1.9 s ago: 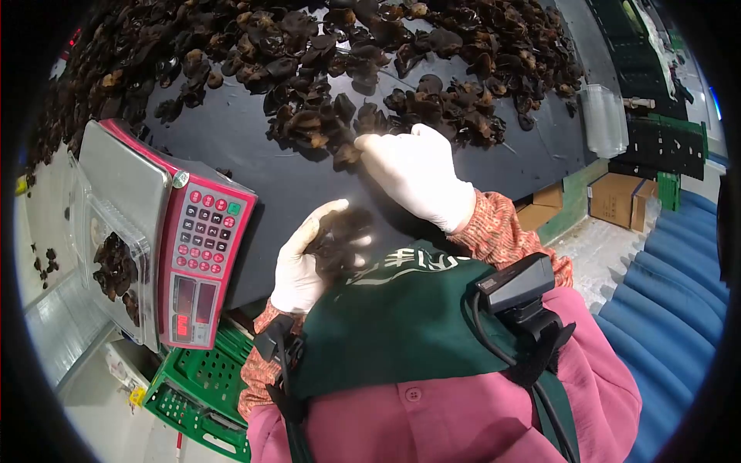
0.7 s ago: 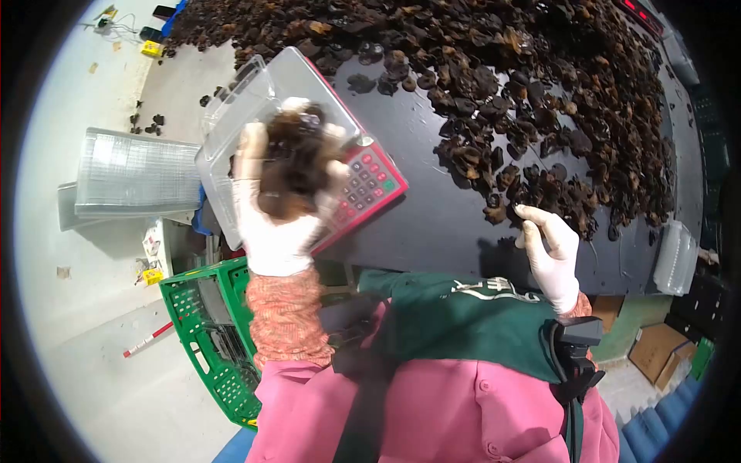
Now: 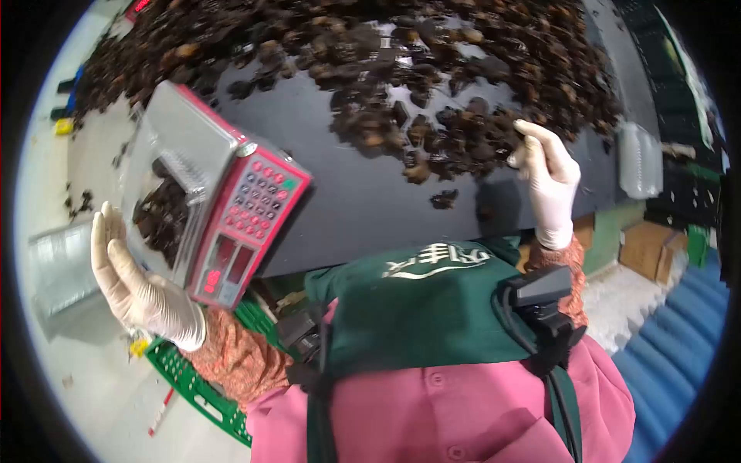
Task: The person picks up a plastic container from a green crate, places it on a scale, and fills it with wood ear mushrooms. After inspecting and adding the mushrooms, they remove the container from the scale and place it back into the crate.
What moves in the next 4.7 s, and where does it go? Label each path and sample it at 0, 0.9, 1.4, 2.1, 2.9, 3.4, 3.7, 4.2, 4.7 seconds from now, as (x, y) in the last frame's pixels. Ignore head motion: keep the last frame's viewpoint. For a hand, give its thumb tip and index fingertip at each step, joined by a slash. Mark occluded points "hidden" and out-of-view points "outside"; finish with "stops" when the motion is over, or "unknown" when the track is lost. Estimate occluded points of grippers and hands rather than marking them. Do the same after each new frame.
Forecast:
handful of wood ear mushrooms: hidden (382, 172) (389, 169) (363, 180) (324, 250) (369, 238) (398, 234) (386, 219) (394, 223)
wood ear mushroom piece: hidden hidden hidden (410, 189) (538, 215) hidden hidden hidden hidden
left hand: (116, 237)/(107, 210) (355, 201)/(358, 189) (367, 174)/(370, 155) (344, 181)/(354, 161) (330, 219)/(333, 232) (379, 227)/(391, 222) (399, 204)/(418, 215) (376, 189)/(405, 196) (385, 187)/(417, 200)
right hand: (525, 140)/(517, 124) (479, 170)/(474, 155) (449, 181)/(442, 165) (419, 200)/(415, 177) (543, 223)/(545, 213) (490, 225)/(494, 208) (459, 240)/(453, 213) (487, 213)/(487, 199) (446, 187)/(447, 179)

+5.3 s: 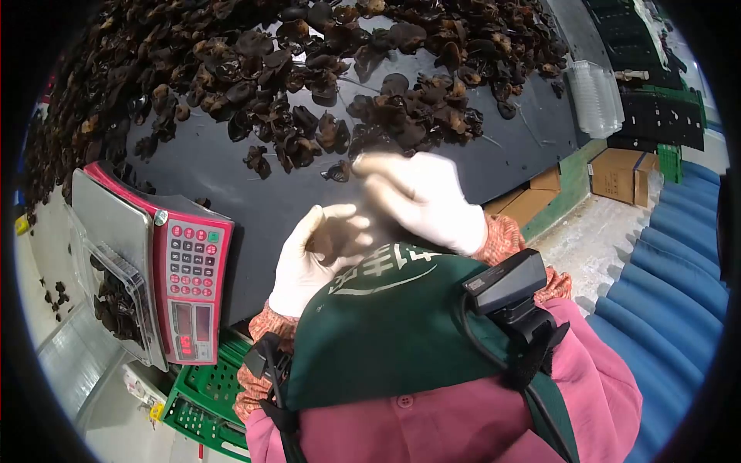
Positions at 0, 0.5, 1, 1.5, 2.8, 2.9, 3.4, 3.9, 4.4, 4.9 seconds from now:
handful of wood ear mushrooms: (332, 240) (336, 234) (326, 255) (326, 257) (101, 321) (101, 321) hidden hidden hidden hidden
left hand: (312, 206)/(350, 209) (302, 197)/(349, 197) (305, 218)/(337, 195) (301, 218)/(334, 209) (88, 318)/(75, 299) (76, 351)/(67, 321) (112, 416)/(102, 393) (260, 214)/(247, 187) (308, 143)/(298, 117) (216, 177)/(217, 161)
right hand: (372, 184)/(361, 164) (369, 228)/(363, 212) (352, 166)/(363, 169) (355, 143)/(354, 136) (376, 171)/(356, 155) (375, 169)/(355, 153) (357, 170)/(335, 156) (358, 194)/(344, 177) (373, 182)/(363, 162) (367, 177)/(357, 160)

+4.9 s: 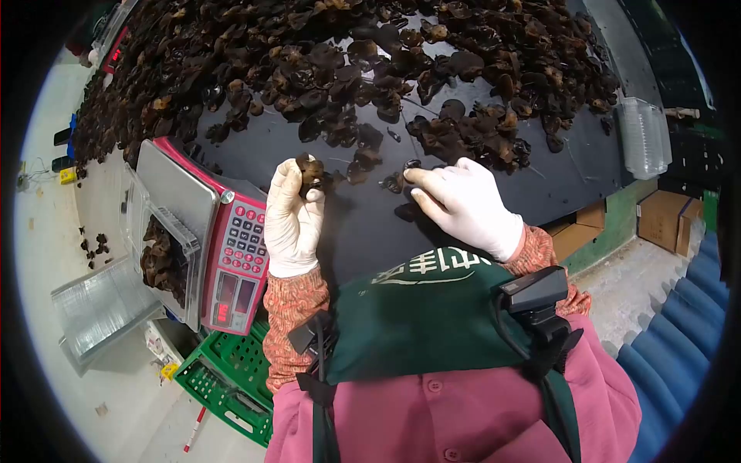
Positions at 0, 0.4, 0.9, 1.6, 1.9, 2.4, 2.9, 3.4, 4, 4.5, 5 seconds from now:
clear plastic clamshell container: (162, 249) (162, 249) (162, 249) (162, 249) (162, 249) (157, 266) (166, 270) (199, 412) hidden hidden hidden
small clump of wood ear mushrooms: (311, 175) (298, 191) (225, 233) (164, 295) hidden hidden hidden hidden hidden hidden hidden
wood ear mushroom piece: hidden hidden (317, 153) (138, 259) hidden hidden hidden hidden hidden hidden hidden
left hand: (285, 172)/(287, 159) (265, 192)/(275, 177) (189, 251)/(184, 225) (166, 300)/(153, 288) (153, 332)/(143, 320) (176, 319)/(195, 315) (187, 326)/(196, 320) (237, 443)/(239, 434) (179, 410)/(173, 412) (54, 320)/(48, 320) (186, 290)/(181, 278)
right hand: (417, 192)/(410, 176) (372, 149)/(380, 141) (327, 159)/(327, 148) (160, 257)/(157, 252) (126, 216)/(119, 223) (90, 190)/(94, 203) (168, 242)/(172, 239) (170, 371)/(152, 355) (235, 247)/(237, 244) (499, 151)/(473, 133) (511, 188)/(505, 168)

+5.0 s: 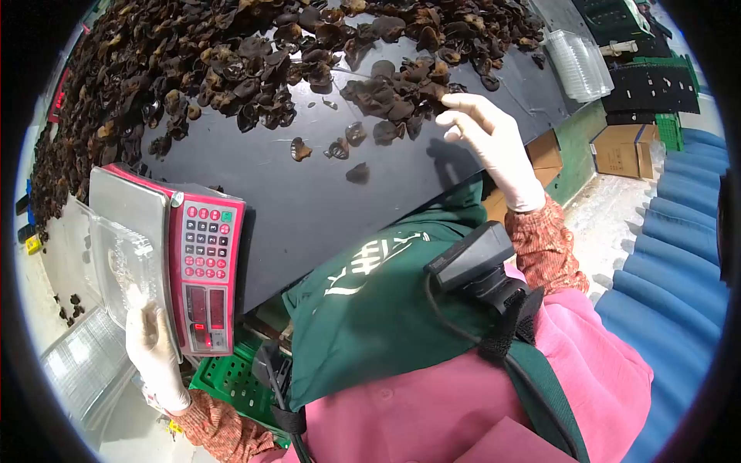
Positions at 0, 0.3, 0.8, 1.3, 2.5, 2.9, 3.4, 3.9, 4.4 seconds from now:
handful of wood ear mushrooms: hidden (305, 146) (331, 198) (334, 226) hidden hidden (289, 200) (297, 173) (333, 200)
left hand: (157, 315)/(149, 304) (267, 197)/(260, 167) (322, 183)/(328, 171) (327, 201)/(344, 209) (366, 227)/(361, 210) (363, 225)/(359, 220) (292, 176)/(293, 171) (294, 179)/(292, 165) (302, 177)/(331, 183)
right hand: (456, 117)/(445, 102) (384, 146)/(367, 126) (387, 160)/(383, 151) (361, 160)/(351, 148) (506, 149)/(506, 133) (383, 141)/(382, 99) (456, 121)/(447, 103) (357, 187)/(349, 155) (363, 153)/(356, 119)

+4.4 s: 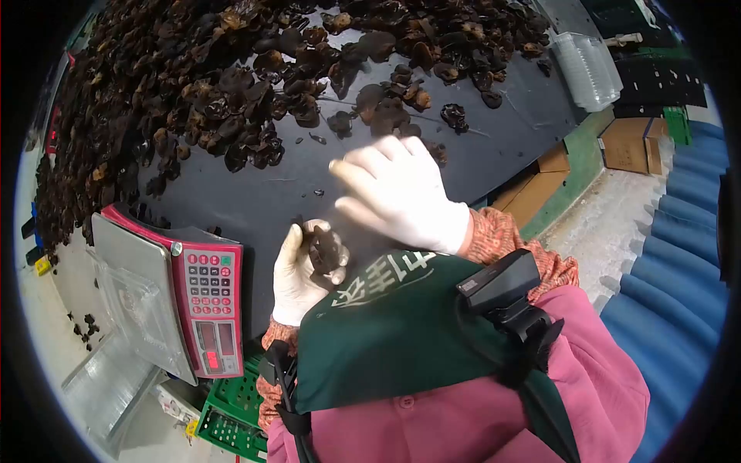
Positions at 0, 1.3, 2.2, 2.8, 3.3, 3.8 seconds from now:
handful of wood ear mushrooms: (323, 251) (318, 251) (338, 263) (339, 250) (270, 257) (142, 330)
left hand: (292, 224)/(321, 229) (303, 228)/(338, 211) (311, 231)/(350, 224) (311, 214)/(350, 193) (231, 228)/(264, 197) (118, 340)/(113, 320)
right hand: (351, 201)/(340, 168) (391, 208)/(376, 192) (409, 175)/(414, 134) (367, 232)/(352, 213) (368, 191)/(342, 169) (390, 172)/(366, 151)

